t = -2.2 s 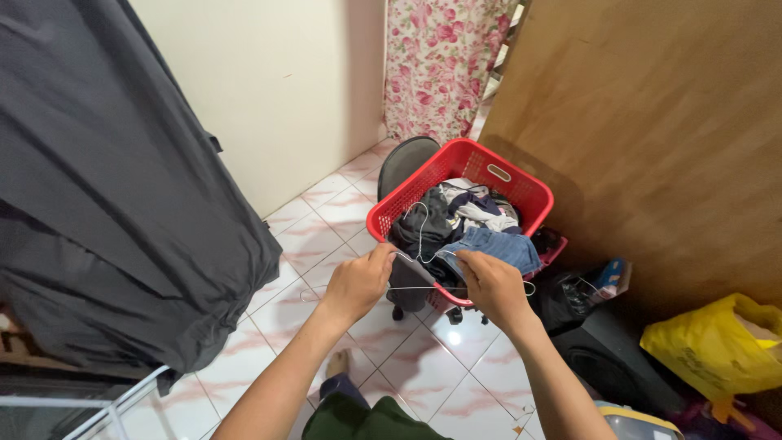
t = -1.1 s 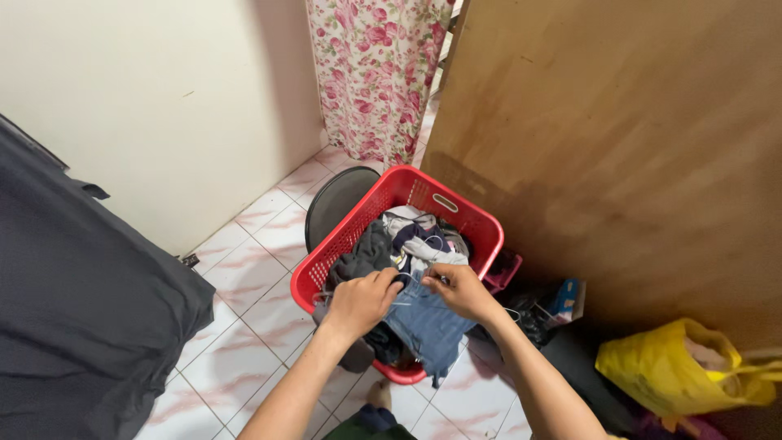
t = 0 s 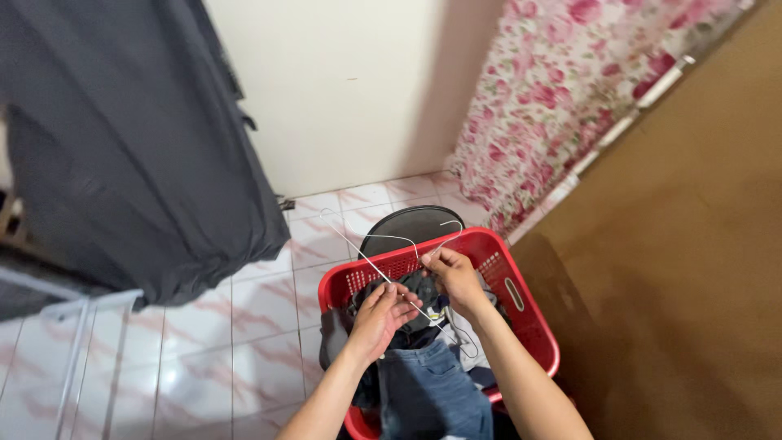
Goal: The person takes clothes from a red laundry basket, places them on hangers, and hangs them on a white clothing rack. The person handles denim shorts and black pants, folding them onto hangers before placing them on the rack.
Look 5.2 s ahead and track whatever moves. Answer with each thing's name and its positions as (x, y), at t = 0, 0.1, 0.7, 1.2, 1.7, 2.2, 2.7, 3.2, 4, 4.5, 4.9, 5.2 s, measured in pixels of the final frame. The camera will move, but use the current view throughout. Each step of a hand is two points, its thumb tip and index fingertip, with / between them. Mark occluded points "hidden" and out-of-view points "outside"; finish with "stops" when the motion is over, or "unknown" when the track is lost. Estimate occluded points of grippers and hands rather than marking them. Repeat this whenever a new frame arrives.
white wire hanger: (401, 271) (404, 273) (422, 299) (431, 308) (436, 304) (424, 315) (416, 337) (404, 349) (410, 374) (438, 394) (429, 417) outside
blue denim shorts: (430, 394) (430, 394) (418, 387) (423, 391) (425, 387) (421, 385) (417, 390) (412, 394) (411, 397) (411, 390) (411, 390) (407, 401)
left hand: (389, 285)/(403, 291) (390, 281)/(405, 285) (389, 348)/(364, 353) (398, 352)/(390, 353) (403, 373)/(399, 347) (392, 353)/(391, 343) (395, 346)/(391, 347) (397, 351)/(392, 349) (386, 365)/(364, 373) (405, 358)/(398, 346) (402, 356)/(393, 347) (379, 350)/(378, 346)
right hand: (425, 257)/(428, 264) (426, 262)/(426, 268) (448, 295)/(450, 302) (461, 316)/(461, 319) (456, 305)/(455, 306) (445, 328)/(444, 325) (431, 345)/(428, 341) (425, 355)/(423, 350) (425, 374)/(421, 370) (445, 394)/(441, 390) (447, 417)/(442, 410) (463, 431)/(457, 425)

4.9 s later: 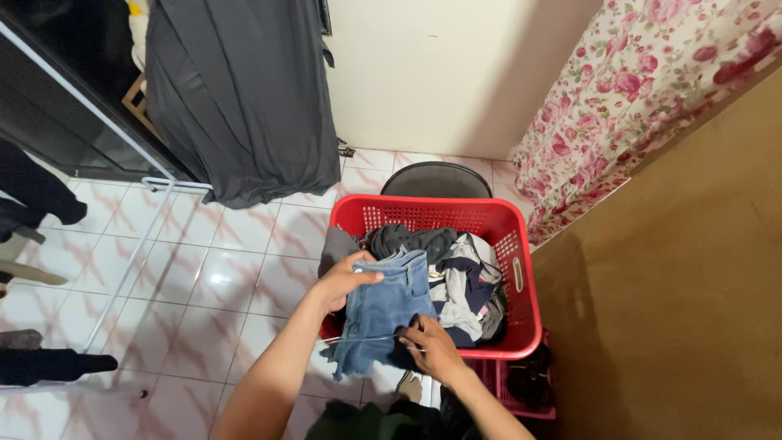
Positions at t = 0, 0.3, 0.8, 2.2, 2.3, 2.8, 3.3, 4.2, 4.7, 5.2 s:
white wire hanger: (389, 339) (381, 349) (378, 318) (381, 330) (381, 334) (492, 318) (506, 306) hidden hidden hidden
blue denim shorts: (381, 312) (375, 316) (391, 356) (402, 282) (402, 282) (405, 290) (411, 290) (436, 276) (408, 323) (388, 367)
left hand: (381, 279)/(377, 270) (361, 263)/(363, 263) (306, 300)/(340, 306) (358, 319)/(362, 329) (351, 322)/(356, 333) (377, 296)/(372, 306) (393, 274)/(369, 278) (407, 308)/(412, 280) (379, 322)/(373, 257) (320, 311)/(311, 306)
right hand: (405, 344)/(402, 337) (410, 352)/(407, 345) (398, 335)/(405, 333) (385, 330)/(388, 333) (386, 333)/(389, 336) (481, 287)/(486, 292) (495, 277)/(506, 274) (445, 271)/(447, 245) (414, 306)/(421, 289) (510, 332)/(513, 320)

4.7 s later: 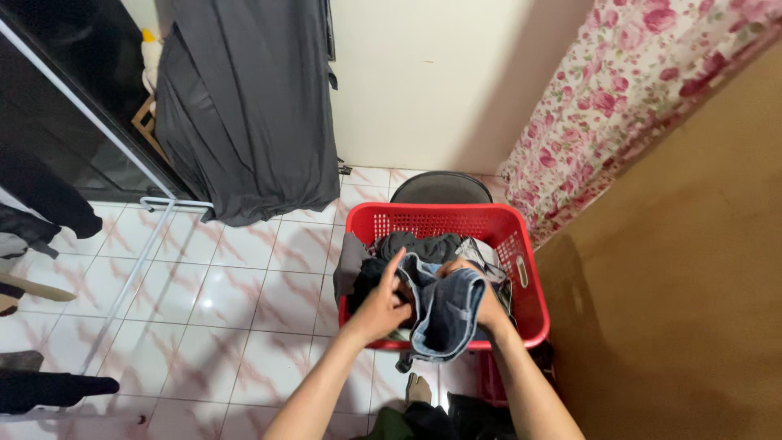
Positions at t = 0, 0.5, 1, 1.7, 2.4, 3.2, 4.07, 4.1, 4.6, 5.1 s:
blue denim shorts: (442, 308) (426, 350) (429, 335) (427, 306) (402, 351) (443, 332) (448, 345) (448, 345) (419, 385) (410, 336)
left hand: (412, 313)/(403, 253) (361, 302)/(351, 298) (324, 285)/(324, 275) (304, 262)/(300, 254) (371, 284)/(373, 275) (404, 348)/(423, 339) (419, 379)/(407, 357) (417, 378)/(405, 358) (387, 349)/(378, 333) (384, 310)/(377, 297)
right hand: (442, 297)/(448, 281) (531, 316)/(533, 305) (554, 309)/(557, 299) (558, 280)/(557, 270) (462, 312)/(453, 305) (480, 309)/(473, 299) (510, 306)/(509, 297) (509, 307)/(509, 298) (472, 331)/(477, 325) (450, 314)/(458, 305)

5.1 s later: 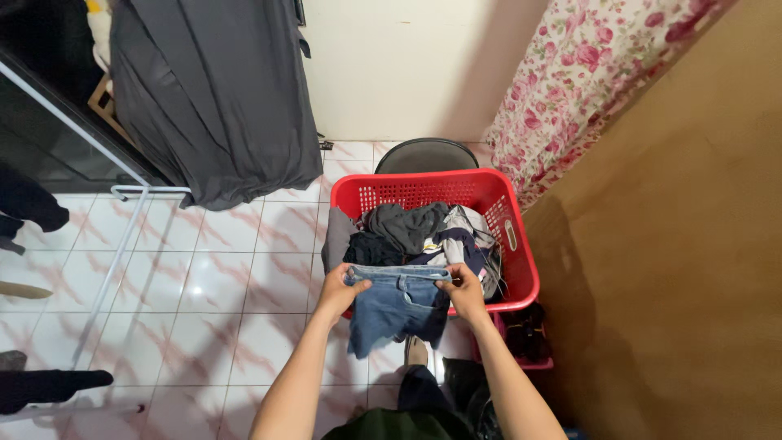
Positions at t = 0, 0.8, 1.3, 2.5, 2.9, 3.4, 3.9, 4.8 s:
white wire hanger: hidden (483, 272) (479, 257) (409, 260) (402, 254) (399, 268) (391, 279) (385, 275)
left hand: (371, 282)/(364, 270) (379, 269)/(371, 265) (388, 285)/(380, 275) (388, 266)/(382, 259) (382, 264)/(378, 255) (391, 275)/(380, 265) (384, 303)/(376, 291) (369, 291)/(368, 290)
right hand: (437, 282)/(445, 272) (475, 247)/(496, 244) (478, 236)/(476, 237) (420, 272)/(428, 273) (410, 270)/(418, 270) (408, 272)/(416, 272) (401, 281)/(409, 281) (399, 281)/(408, 280)

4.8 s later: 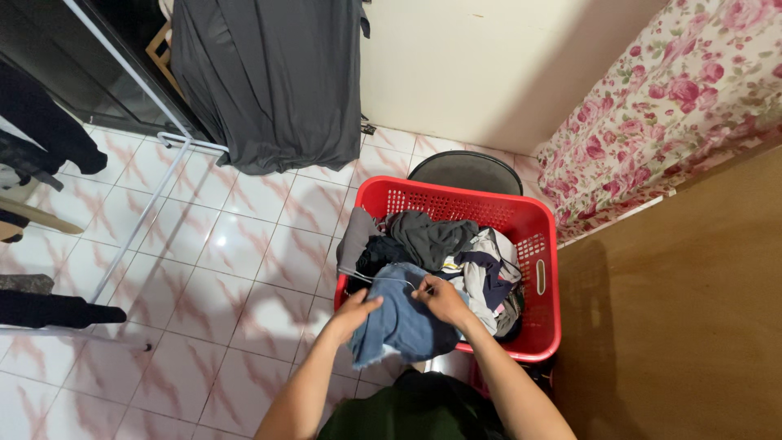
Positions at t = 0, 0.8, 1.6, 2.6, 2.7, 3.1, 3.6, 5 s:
white wire hanger: (401, 286) (428, 249) (430, 253) (442, 242) (435, 242) (427, 251) (414, 276) (408, 142)
blue denim shorts: (401, 318) (392, 284) (403, 278) (414, 283) (413, 284) (400, 299) (374, 309) (399, 200)
left hand: (381, 299)/(380, 295) (433, 353)/(417, 314) (430, 325)/(428, 306) (390, 242)/(388, 241) (391, 249)/(387, 244) (372, 266)/(372, 255) (345, 274)/(334, 270) (371, 200)/(357, 195)
right hand: (414, 295)/(424, 296) (432, 262)/(438, 270) (431, 257)/(436, 268) (467, 250)/(473, 252) (459, 252)/(466, 255) (447, 255)/(453, 261) (434, 323)/(441, 291) (463, 172)/(483, 170)

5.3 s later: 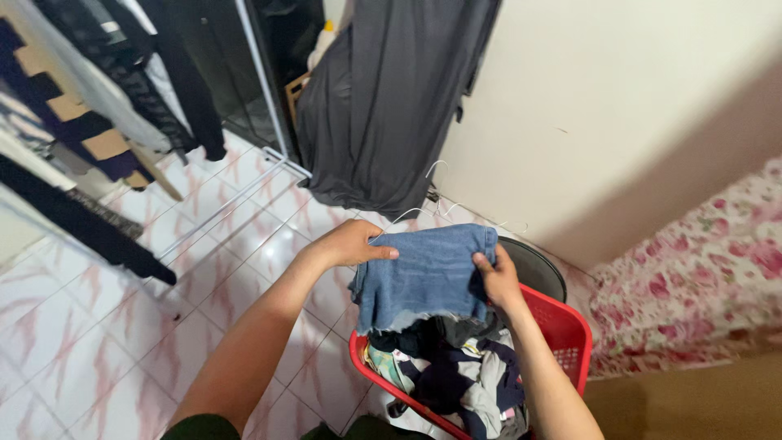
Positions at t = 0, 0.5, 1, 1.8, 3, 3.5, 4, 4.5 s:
white wire hanger: (436, 220) (402, 203) (334, 198) (259, 156) (212, 1) outside outside outside
blue denim shorts: (423, 276) (404, 243) (321, 240) (232, 187) (197, 17) outside outside outside
left hand: (396, 257)/(382, 253) (356, 247)/(341, 236) (288, 240)/(276, 224) (205, 182)/(163, 128) (237, 40)/(199, 14) (204, 20)/outside outside outside
right hand: (475, 255)/(475, 248) (451, 227)/(450, 217) (349, 209)/(349, 182) (255, 137)/(253, 142) outside outside outside outside

